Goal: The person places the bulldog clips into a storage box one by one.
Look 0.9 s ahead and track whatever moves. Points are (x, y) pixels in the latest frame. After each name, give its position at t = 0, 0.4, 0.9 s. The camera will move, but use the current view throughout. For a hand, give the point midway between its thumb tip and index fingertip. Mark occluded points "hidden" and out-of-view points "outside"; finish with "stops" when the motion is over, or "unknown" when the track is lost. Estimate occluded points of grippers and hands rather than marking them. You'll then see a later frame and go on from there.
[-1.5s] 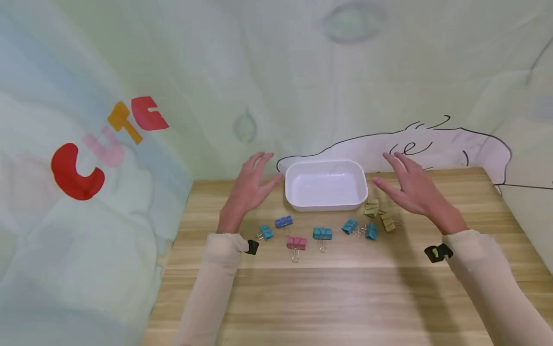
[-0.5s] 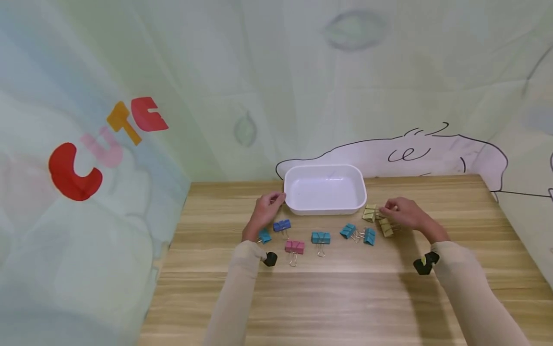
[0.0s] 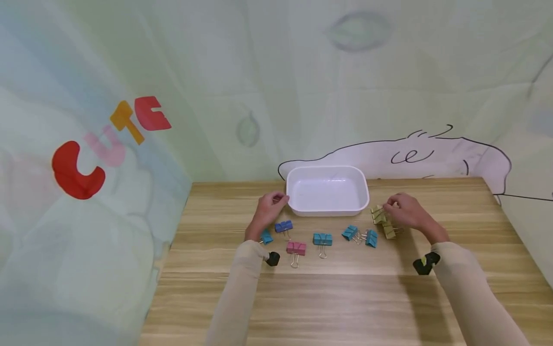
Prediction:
yellow bulldog clip: (378, 214) (382, 200) (355, 182)
right hand: (373, 207) (376, 191) (348, 174)

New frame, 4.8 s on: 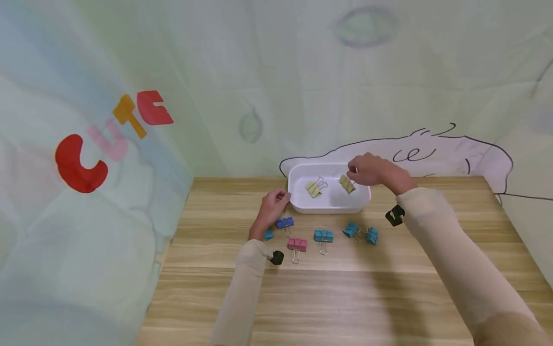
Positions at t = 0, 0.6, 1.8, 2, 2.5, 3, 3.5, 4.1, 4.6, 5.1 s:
yellow bulldog clip: (347, 184) (339, 195) stops
teal bulldog clip: (372, 235) (372, 235) (372, 235) (372, 238) (377, 239) (378, 221) (372, 193) (338, 190) (327, 192) (330, 183)
right hand: (339, 177) (337, 177) (357, 230) (356, 231) (365, 230) (370, 217) (363, 191) (330, 186) (324, 187) (337, 197)

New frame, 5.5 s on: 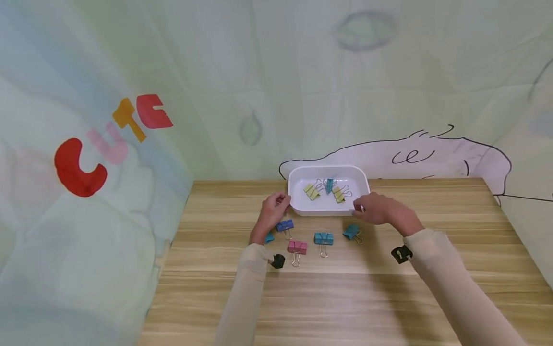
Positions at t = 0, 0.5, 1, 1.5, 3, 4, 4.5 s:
teal bulldog clip: (351, 232) (350, 232) (351, 233) (354, 229) (331, 193) (324, 203) (324, 203)
right hand: (343, 214) (345, 233) (345, 234) (347, 226) (323, 188) (318, 218) (312, 242)

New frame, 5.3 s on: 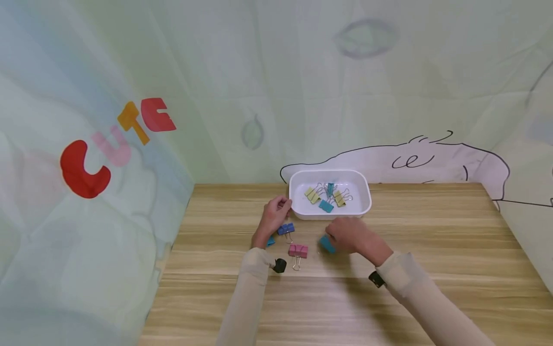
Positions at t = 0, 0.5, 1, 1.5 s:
teal bulldog clip: (328, 244) (327, 229) (318, 207) (315, 196)
right hand: (321, 237) (318, 221) (309, 200) (306, 190)

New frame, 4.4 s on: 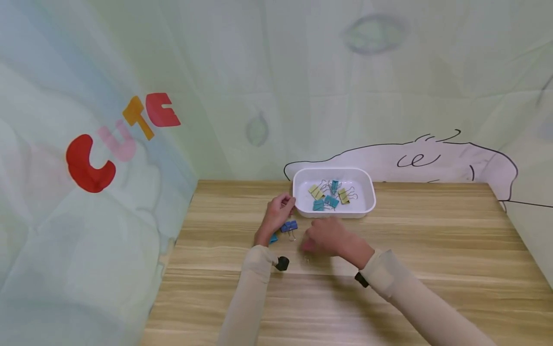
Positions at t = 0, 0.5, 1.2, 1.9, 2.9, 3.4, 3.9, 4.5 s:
pink bulldog clip: (309, 246) (327, 215) (346, 196) (347, 208) stops
right hand: (299, 244) (318, 212) (339, 192) (352, 186) (364, 194) (362, 200) stops

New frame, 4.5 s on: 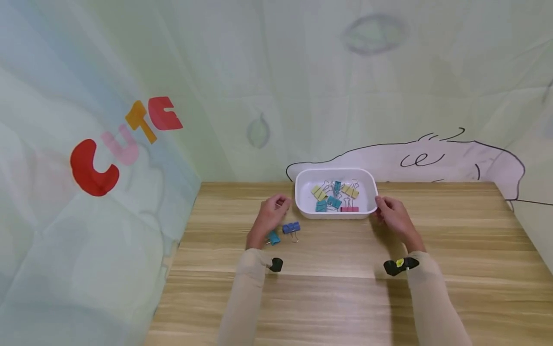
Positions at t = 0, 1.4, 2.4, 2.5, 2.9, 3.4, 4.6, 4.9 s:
teal bulldog clip: (274, 237) (259, 227) (305, 190) (306, 190) (307, 205) stops
left hand: (280, 201) (244, 226) (291, 188) (293, 189) (290, 190) (282, 203) (277, 228) (271, 215)

